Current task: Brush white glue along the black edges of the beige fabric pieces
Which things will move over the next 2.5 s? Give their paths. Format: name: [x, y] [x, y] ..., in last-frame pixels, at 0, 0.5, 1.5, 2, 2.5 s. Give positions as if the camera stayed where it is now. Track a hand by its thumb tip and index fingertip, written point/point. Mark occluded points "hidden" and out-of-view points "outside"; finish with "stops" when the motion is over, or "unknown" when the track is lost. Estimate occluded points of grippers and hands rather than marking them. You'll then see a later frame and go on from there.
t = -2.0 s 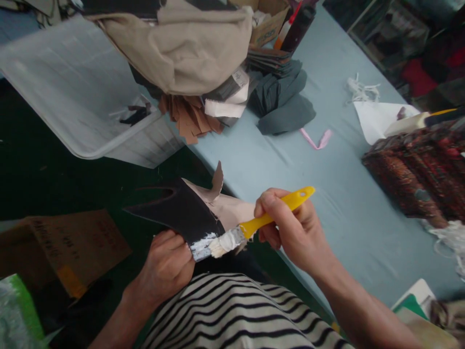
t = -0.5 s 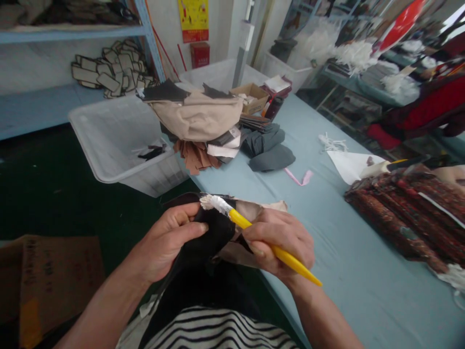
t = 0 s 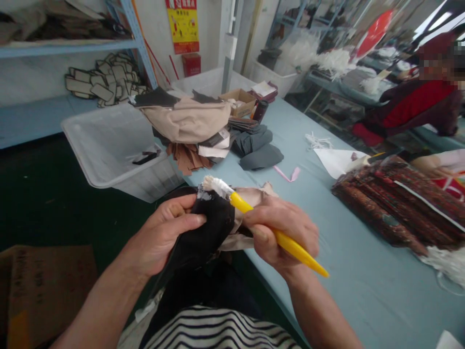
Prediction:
yellow-handled glue brush: [259, 219] [303, 256] [288, 262] [276, 241] [247, 217]
beige fabric piece with black edge: [225, 223] [243, 240] [242, 234] [232, 226] [217, 213]
left hand: [214, 222]/[219, 205] [229, 238]/[232, 210] [235, 242]/[230, 209] [218, 227]/[217, 198] [209, 207]/[209, 190]
right hand: [252, 227]/[240, 224] [297, 287]/[275, 266] [289, 276]/[259, 272] [283, 253]/[256, 246] [236, 226]/[228, 223]

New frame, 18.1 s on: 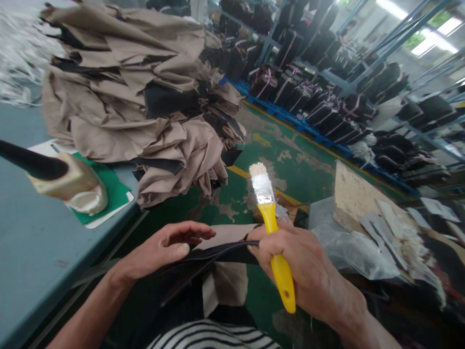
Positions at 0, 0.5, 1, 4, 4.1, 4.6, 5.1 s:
yellow-handled glue brush: [272, 228] [252, 316] [211, 348] [216, 275] [242, 271] [279, 267] [270, 263]
beige fabric piece with black edge: [225, 258] [193, 320] outside [188, 294] [196, 299] [213, 308] [205, 299]
left hand: [195, 247]/[210, 232] [131, 262]/[151, 251] outside/[167, 331] [174, 310]/[183, 286] [178, 310]/[187, 292] [191, 326]/[208, 296] [179, 325]/[200, 313]
right hand: [265, 250]/[265, 270] [220, 336]/outside outside [196, 300]/[199, 321] [230, 296]/[233, 320] [246, 284]/[262, 308] [242, 290]/[248, 277]

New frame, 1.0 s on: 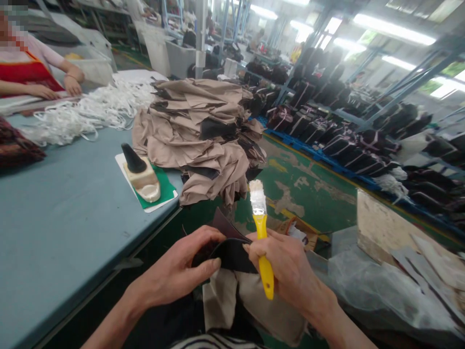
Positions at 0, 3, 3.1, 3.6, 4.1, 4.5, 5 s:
yellow-handled glue brush: [262, 238] [253, 231] [274, 221] [299, 209] [294, 206] [302, 209] [271, 224]
beige fabric piece with black edge: [236, 271] [235, 238] [245, 233] [260, 229] [254, 227] [233, 230] [226, 236]
left hand: [222, 261]/[228, 247] [231, 239]/[229, 239] [237, 233]/[234, 238] [248, 234]/[252, 234] [236, 243]/[247, 244] [227, 253]/[241, 256] [218, 253]/[229, 265]
right hand: [255, 251]/[251, 264] [242, 242]/[243, 254] [267, 233]/[269, 246] [280, 217]/[289, 228] [278, 215]/[280, 216] [334, 199]/[293, 206] [276, 204]/[271, 223]

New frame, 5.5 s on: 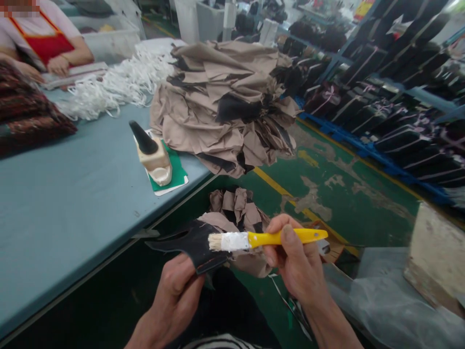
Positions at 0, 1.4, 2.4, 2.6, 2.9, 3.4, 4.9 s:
yellow-handled glue brush: [267, 238] [273, 268] [288, 293] [263, 306] [287, 306] [280, 297] [325, 280]
beige fabric piece with black edge: [214, 240] [206, 233] [215, 248] [212, 250] [208, 253] [197, 259] [242, 278]
left hand: [202, 263]/[219, 267] [199, 259]/[211, 278] [206, 274]/[210, 300] [203, 276]/[206, 305] [201, 280]/[205, 309] [198, 291]/[200, 322] [225, 275]/[225, 284]
right hand: [281, 223]/[263, 236] [262, 274]/[260, 282] [274, 297]/[275, 310] [257, 311]/[253, 326] [269, 312]/[268, 328] [264, 296]/[265, 310] [343, 262]/[315, 271]

